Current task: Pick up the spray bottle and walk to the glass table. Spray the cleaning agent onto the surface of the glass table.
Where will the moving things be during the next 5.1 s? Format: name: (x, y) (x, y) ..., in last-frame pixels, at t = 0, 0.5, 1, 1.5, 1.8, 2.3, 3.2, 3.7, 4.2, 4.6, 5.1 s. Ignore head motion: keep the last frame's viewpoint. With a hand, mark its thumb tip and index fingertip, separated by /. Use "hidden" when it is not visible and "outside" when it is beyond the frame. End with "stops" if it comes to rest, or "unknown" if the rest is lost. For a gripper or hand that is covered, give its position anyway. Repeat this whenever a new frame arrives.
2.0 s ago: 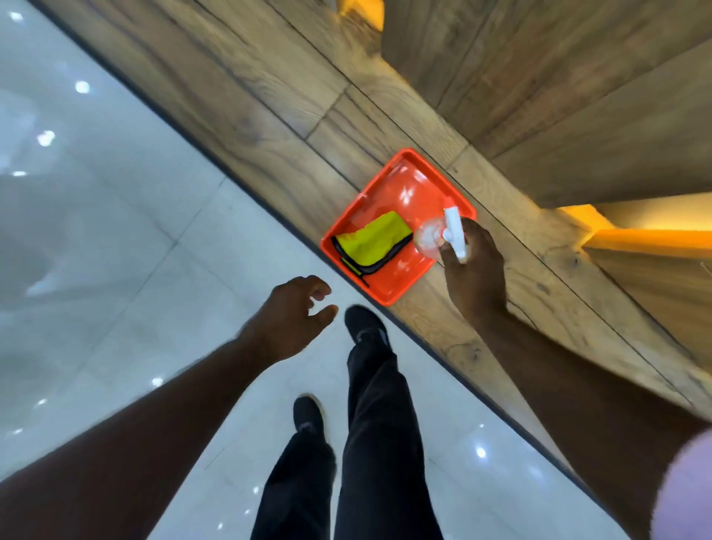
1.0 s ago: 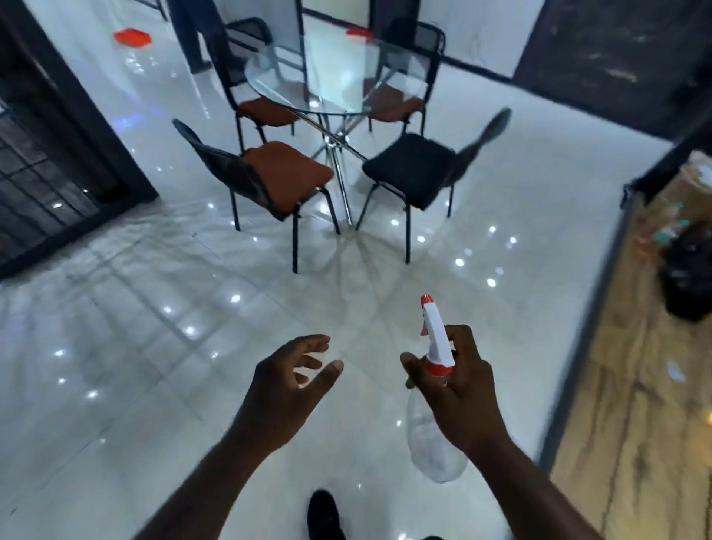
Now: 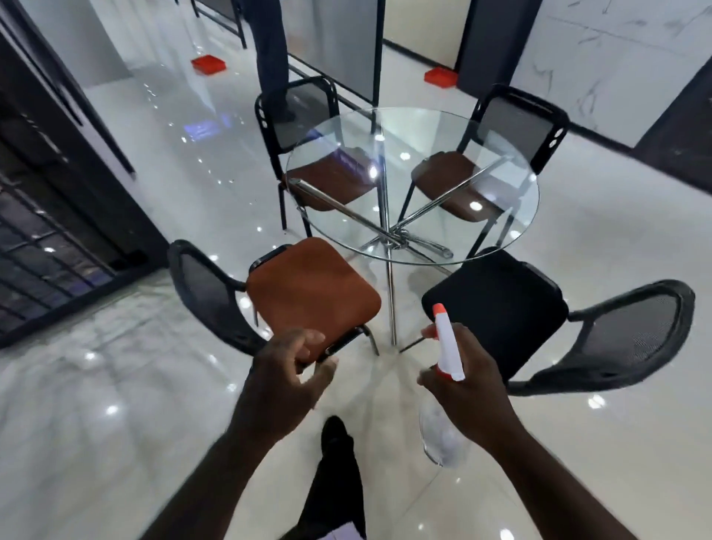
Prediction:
clear spray bottle with white and red trigger: (445, 395) (428, 256) (430, 229) (402, 210) (391, 193) (369, 163) (400, 180) (463, 238) (471, 255) (457, 252) (518, 238)
left hand: (333, 354)/(325, 339) (360, 236)/(356, 233) (358, 251)/(341, 236) (346, 255)/(334, 233) (335, 237)/(323, 219) (319, 222)/(311, 205) (317, 226)/(313, 205) (369, 264)/(368, 245) (386, 267)/(383, 250) (386, 252)/(383, 232) (416, 241)/(421, 218)
right hand: (424, 376)/(424, 337) (397, 238)/(408, 237) (395, 217)/(402, 223) (370, 200)/(380, 202) (360, 180)/(371, 184) (341, 152)/(351, 151) (377, 173)/(383, 169) (431, 229)/(440, 222) (438, 244)/(442, 240) (439, 246)/(445, 241) (501, 220)/(509, 221)

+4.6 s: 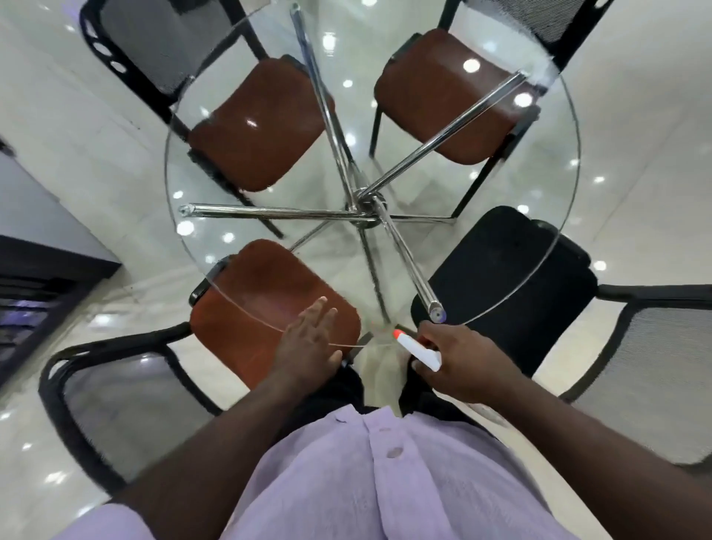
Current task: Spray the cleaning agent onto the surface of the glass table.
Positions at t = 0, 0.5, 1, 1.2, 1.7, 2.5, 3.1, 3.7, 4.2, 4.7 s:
clear spray bottle with white and red trigger: (451, 377) (553, 357) (483, 252) (551, 271) (556, 400) outside outside outside outside outside
left hand: (344, 349)/(334, 304) (387, 315)/(390, 263) (355, 272)/(329, 242) (396, 285)/(380, 250) (402, 358)/(395, 315) (670, 418)/(696, 360) outside outside outside outside
right hand: (421, 361)/(430, 349) (521, 298)/(536, 304) (440, 222)/(451, 210) (510, 234)/(529, 230) (509, 343)/(526, 343) outside unknown

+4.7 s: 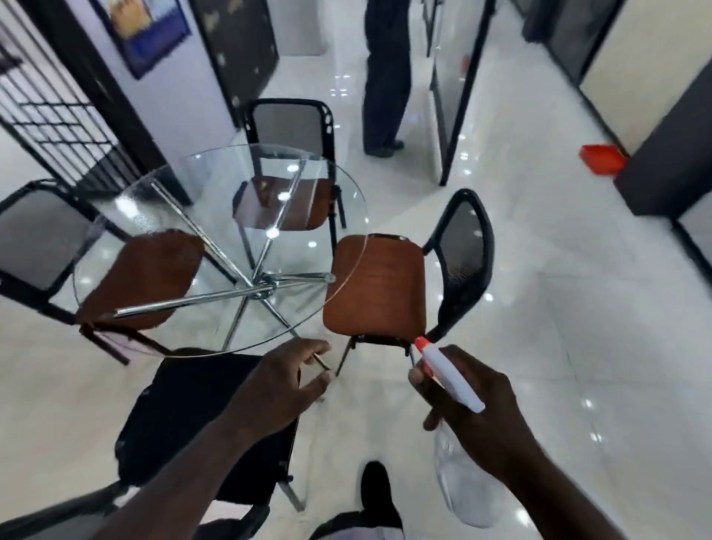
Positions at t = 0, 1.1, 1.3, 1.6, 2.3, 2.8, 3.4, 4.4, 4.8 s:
clear spray bottle with white and red trigger: (462, 434) (373, 272) (355, 272) (311, 290) (390, 243) (332, 210) (395, 232) (277, 239) (280, 285)
left hand: (331, 374)/(330, 345) (311, 330)/(289, 319) (290, 342)/(266, 328) (276, 367)/(257, 348) (310, 290)/(298, 275) (304, 301)/(287, 291) (318, 277)/(305, 264) (246, 329)/(219, 323) (243, 361)/(216, 354)
right hand: (414, 374)/(422, 367) (335, 260)/(336, 260) (310, 274)/(317, 272) (272, 299)/(283, 290) (357, 232)/(360, 233) (296, 203)/(306, 204) (361, 229)/(371, 231) (232, 237)/(242, 240) (239, 298)/(248, 289)

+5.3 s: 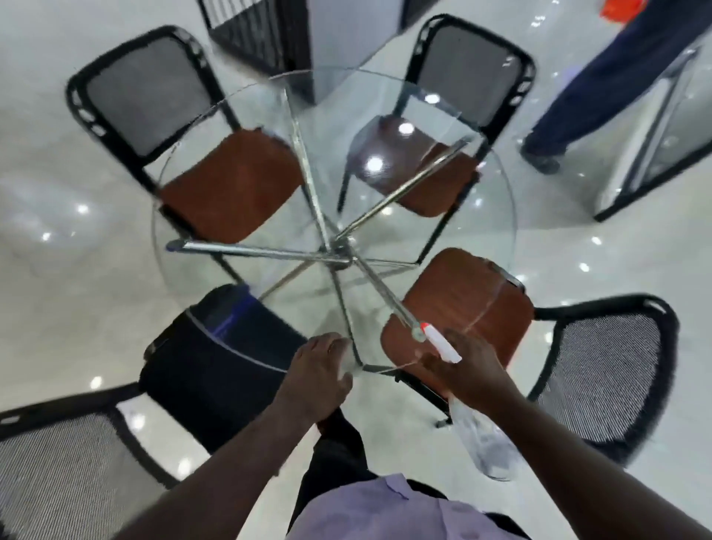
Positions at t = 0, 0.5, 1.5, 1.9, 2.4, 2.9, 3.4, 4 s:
clear spray bottle with white and red trigger: (469, 403) outside outside outside outside (611, 96) (543, 80) (528, 104)
left hand: (353, 376)/(350, 343) (695, 464)/(692, 424) outside outside (697, 177)/(678, 165) (518, 215)/(493, 230) (552, 175)/(525, 188) (509, 188)/(478, 194)
right hand: (427, 355)/(436, 346) outside outside outside outside (581, 99)/(576, 102) (512, 99)/(517, 96) (507, 126)/(502, 128)

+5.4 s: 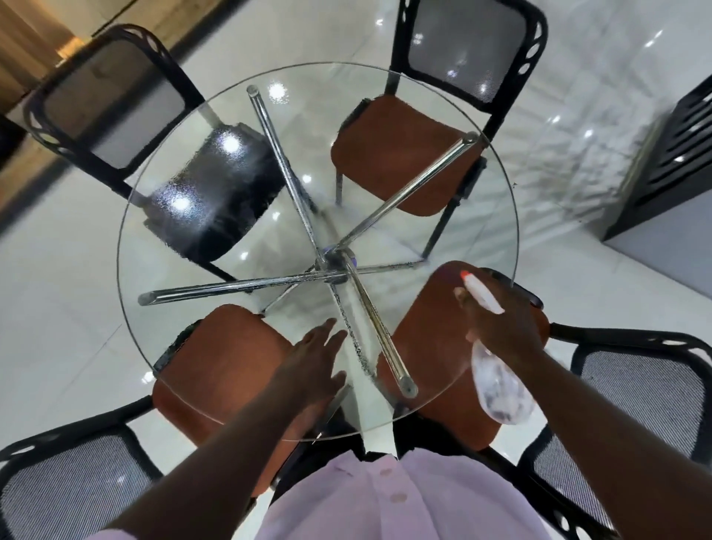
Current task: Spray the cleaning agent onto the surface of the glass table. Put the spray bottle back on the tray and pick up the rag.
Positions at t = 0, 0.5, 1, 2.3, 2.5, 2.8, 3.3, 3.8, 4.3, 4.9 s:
clear spray bottle with white and red trigger: (495, 349) (542, 445) (537, 273) (326, 370) (282, 342) (228, 351) (345, 441) (435, 496) (350, 527) outside
left hand: (347, 372)/(346, 328) (393, 366)/(398, 321) (406, 278)/(404, 234) (244, 410)/(234, 384) (211, 401)/(198, 377) (170, 391)/(157, 366) (237, 436)/(230, 402) (310, 445)/(310, 402) (193, 520)/(187, 476) outside
right hand: (467, 296)/(469, 290) (492, 379)/(498, 387) (504, 213)/(515, 231) (268, 336)/(292, 338) (226, 301)/(241, 306) (167, 313)/(188, 314) (301, 384)/(312, 389) (413, 427)/(411, 425) (267, 500)/(287, 474) outside

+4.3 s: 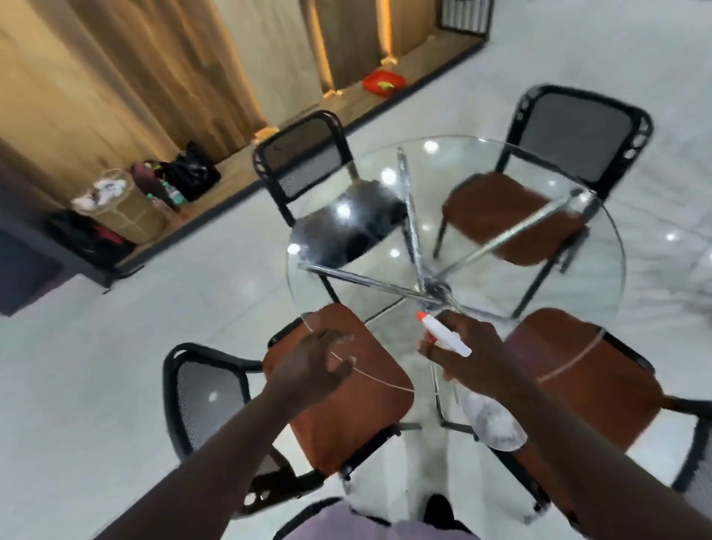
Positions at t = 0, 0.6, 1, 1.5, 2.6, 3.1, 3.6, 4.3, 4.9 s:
clear spray bottle with white and red trigger: (474, 384) (71, 300) outside outside (137, 19) (230, 2) (293, 0) outside outside
left hand: (352, 362)/(351, 336) outside outside outside (114, 24)/(122, 17) (206, 5)/(213, 2) (276, 1)/outside outside outside
right hand: (415, 347)/(429, 339) (17, 287)/(41, 266) outside outside (133, 1)/outside outside outside outside outside

